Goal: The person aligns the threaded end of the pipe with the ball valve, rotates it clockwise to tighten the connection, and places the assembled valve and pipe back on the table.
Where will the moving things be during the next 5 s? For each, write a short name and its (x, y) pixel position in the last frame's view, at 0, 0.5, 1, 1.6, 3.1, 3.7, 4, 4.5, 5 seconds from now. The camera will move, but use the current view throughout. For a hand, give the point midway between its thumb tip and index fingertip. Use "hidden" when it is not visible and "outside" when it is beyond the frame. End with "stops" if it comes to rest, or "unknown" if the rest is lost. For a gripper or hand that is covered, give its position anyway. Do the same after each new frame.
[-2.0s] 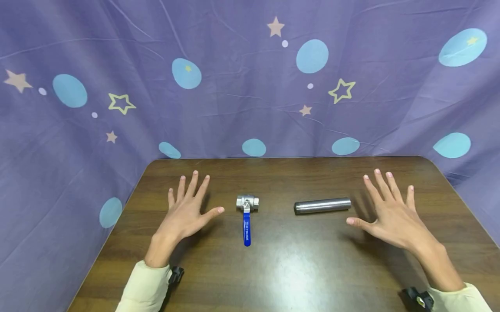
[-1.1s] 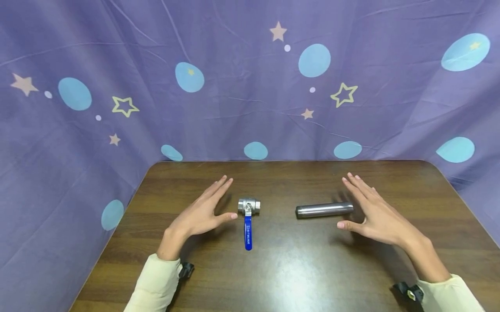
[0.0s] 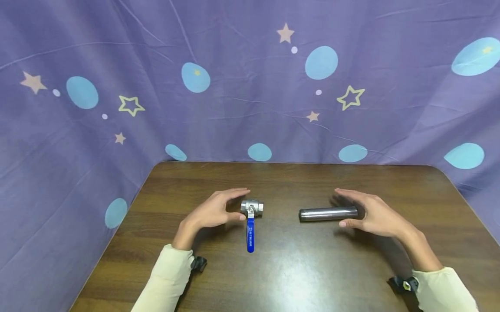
metal ball valve with blue handle: (251, 215) (251, 215) (251, 215) (251, 215) (257, 195) (266, 189) stops
threaded steel pipe: (329, 214) (329, 214) (328, 213) (328, 213) (325, 193) (319, 186) (316, 184) stops
left hand: (241, 204) (246, 207) (247, 206) (247, 205) (253, 188) (261, 182) stops
right hand: (331, 207) (328, 211) (325, 214) (325, 215) (324, 194) (318, 187) (315, 185) stops

